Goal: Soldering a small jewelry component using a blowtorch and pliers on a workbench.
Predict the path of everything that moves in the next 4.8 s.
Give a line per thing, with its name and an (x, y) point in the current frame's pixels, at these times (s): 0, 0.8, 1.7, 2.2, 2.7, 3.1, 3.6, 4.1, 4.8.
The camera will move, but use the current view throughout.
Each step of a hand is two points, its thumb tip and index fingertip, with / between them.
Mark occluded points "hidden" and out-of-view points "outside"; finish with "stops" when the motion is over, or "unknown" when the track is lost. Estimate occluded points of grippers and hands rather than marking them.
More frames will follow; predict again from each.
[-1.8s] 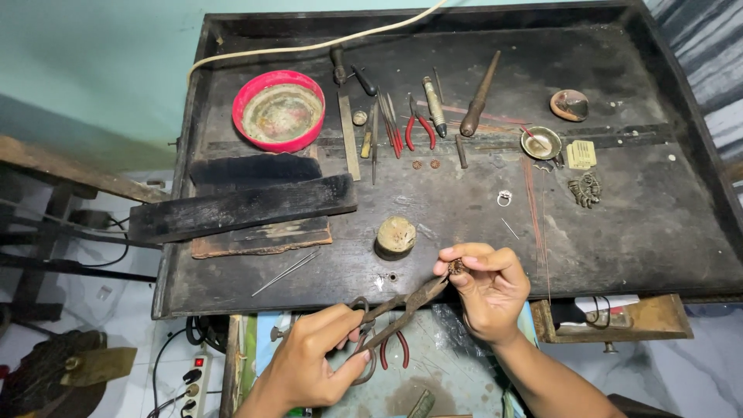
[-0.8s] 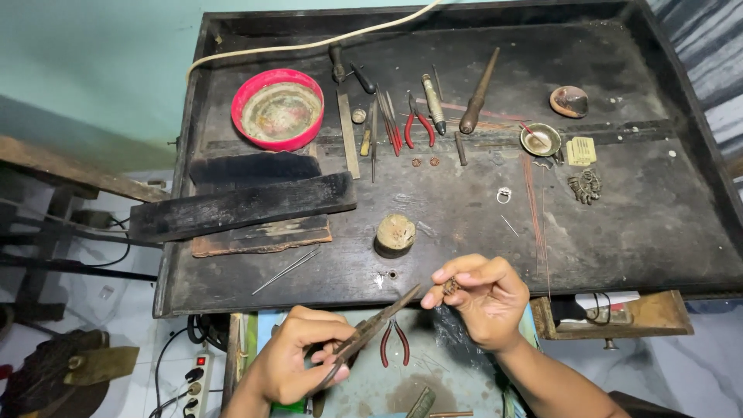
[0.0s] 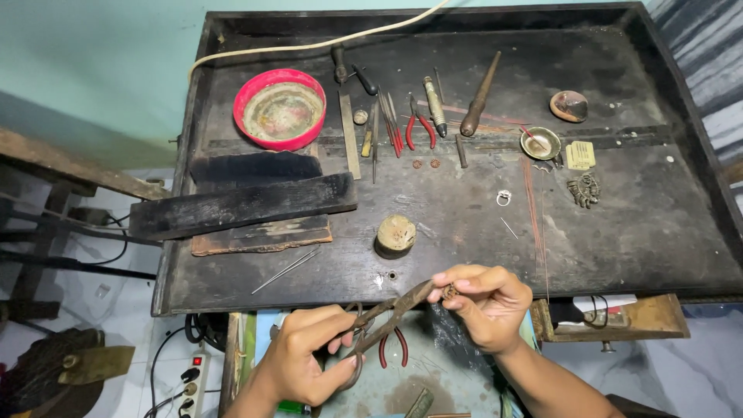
small ornate copper jewelry piece: (449, 291) (452, 276) stops
right hand: (449, 301)/(461, 290) (452, 285)/(468, 279) (452, 291)/(466, 285) (452, 285)/(469, 286) stops

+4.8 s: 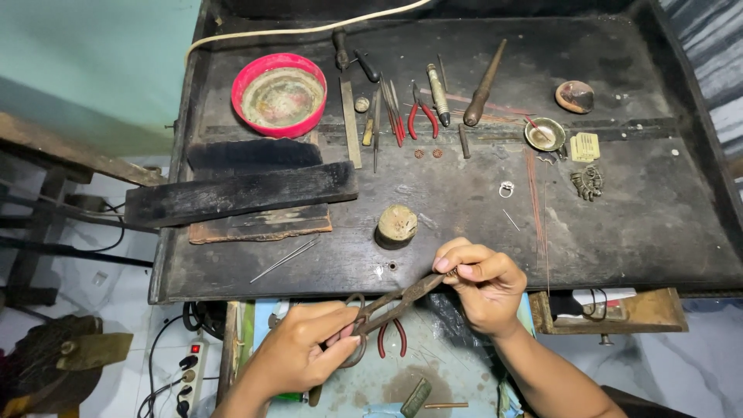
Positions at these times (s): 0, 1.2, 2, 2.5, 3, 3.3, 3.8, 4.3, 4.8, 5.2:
rusty metal shears: (389, 307) (386, 309) (361, 294) (385, 301) stops
small ornate copper jewelry piece: (450, 272) (447, 268) (394, 302) (447, 258) (447, 262) (448, 261) (447, 264) (450, 271) (450, 268) (444, 261)
left hand: (357, 338)/(339, 347) (362, 338)/(374, 333) (346, 326)/(344, 319) (354, 326)/(344, 319) (359, 323)/(353, 304) (359, 324)/(355, 307) (357, 326)/(351, 318) (358, 331)/(355, 324) (358, 329)/(347, 335) (359, 328)/(348, 333)
right hand: (449, 278)/(465, 278) (447, 273)/(464, 273) (398, 301)/(392, 297) (455, 267)/(461, 255) (449, 272)/(459, 260) (449, 272)/(458, 262) (449, 274)/(458, 265) (449, 278)/(465, 275) (449, 273)/(464, 272) (444, 267)/(457, 269)

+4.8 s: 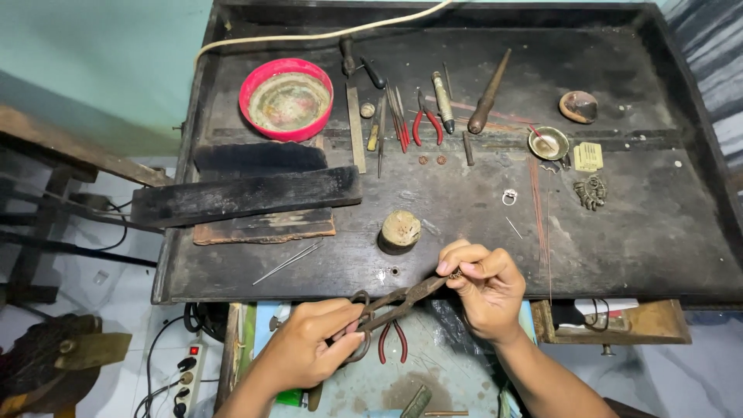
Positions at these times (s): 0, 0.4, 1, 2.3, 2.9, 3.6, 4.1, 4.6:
left hand: (361, 332)/(350, 338) (363, 331)/(351, 336) (361, 325)/(348, 335) (359, 329)/(355, 321) (360, 333)/(350, 332) (363, 332)/(350, 338) (361, 328)/(356, 321) (361, 331)/(358, 329)

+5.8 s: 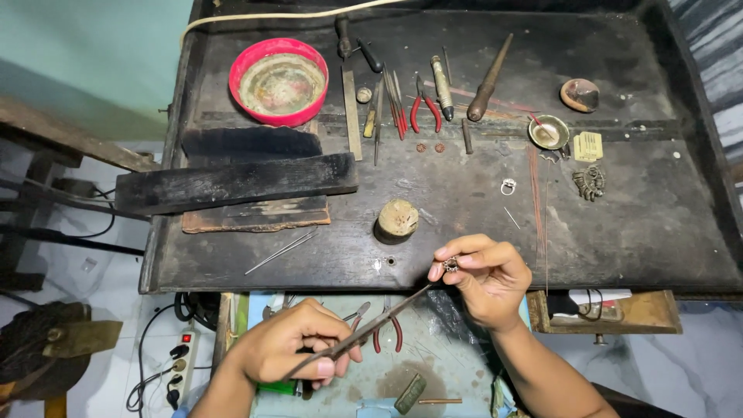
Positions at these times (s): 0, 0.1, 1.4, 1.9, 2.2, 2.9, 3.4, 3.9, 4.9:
rusty metal shears: (360, 333) (357, 327) (382, 294) (380, 293) (380, 293) (386, 291) (388, 292) (387, 292) (379, 303)
small ornate copper jewelry piece: (450, 265) (445, 268) (442, 252) (442, 250) (442, 250) (447, 260) (451, 255) (450, 253) (454, 259)
left hand: (338, 367)/(354, 366) (327, 365)/(349, 363) (353, 322)/(353, 306) (353, 320)/(349, 309) (354, 320)/(346, 315) (357, 319)/(358, 309) (361, 316)/(351, 322) (361, 321)/(356, 317) (352, 340)/(338, 341)
right hand: (450, 276)/(466, 267) (445, 276)/(461, 264) (447, 262)/(453, 253) (446, 260)/(457, 252) (443, 259)/(452, 253) (445, 268)/(464, 261) (449, 261)/(466, 262) (451, 260)/(468, 258) (452, 269)/(472, 262)

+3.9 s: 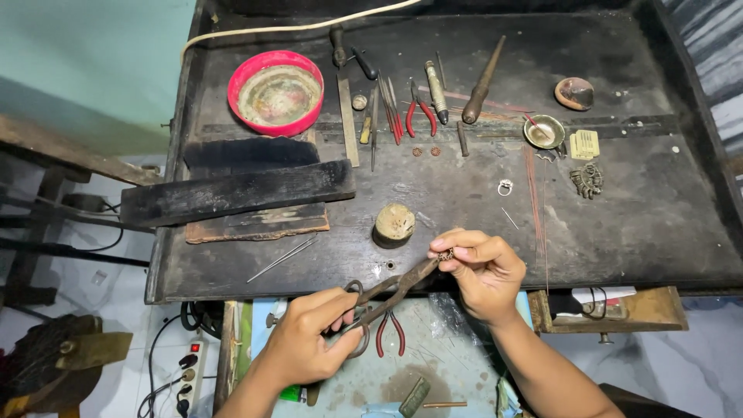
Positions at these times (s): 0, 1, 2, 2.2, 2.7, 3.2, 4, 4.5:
left hand: (359, 326)/(354, 322) (350, 344)/(335, 346) (349, 339)/(332, 342) (350, 338)/(336, 337) (350, 336)/(338, 337) (353, 332)/(340, 337) stops

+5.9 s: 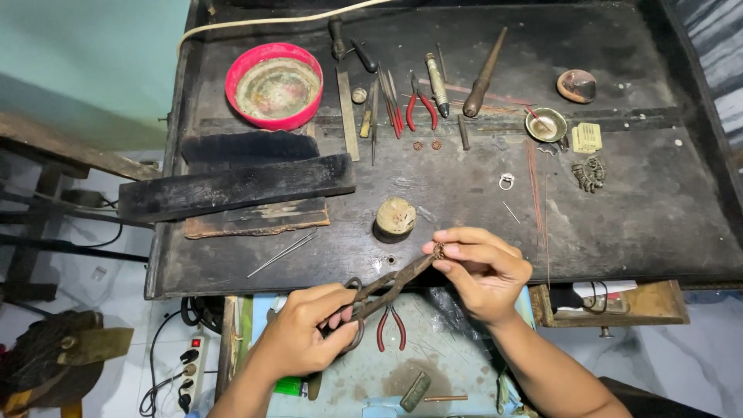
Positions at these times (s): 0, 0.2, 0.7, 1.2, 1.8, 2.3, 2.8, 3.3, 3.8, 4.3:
rusty metal shears: (381, 291) (381, 291) (381, 296) (375, 311) (376, 305) (381, 299) stops
left hand: (355, 320)/(358, 313) (351, 320)/(350, 316) (352, 326)/(347, 320) (355, 345)/(346, 349) (348, 336)/(344, 337) (352, 328)/(346, 317) (352, 327)/(339, 326) (354, 320)/(341, 325) (352, 323)/(350, 319) (352, 321)/(344, 317)

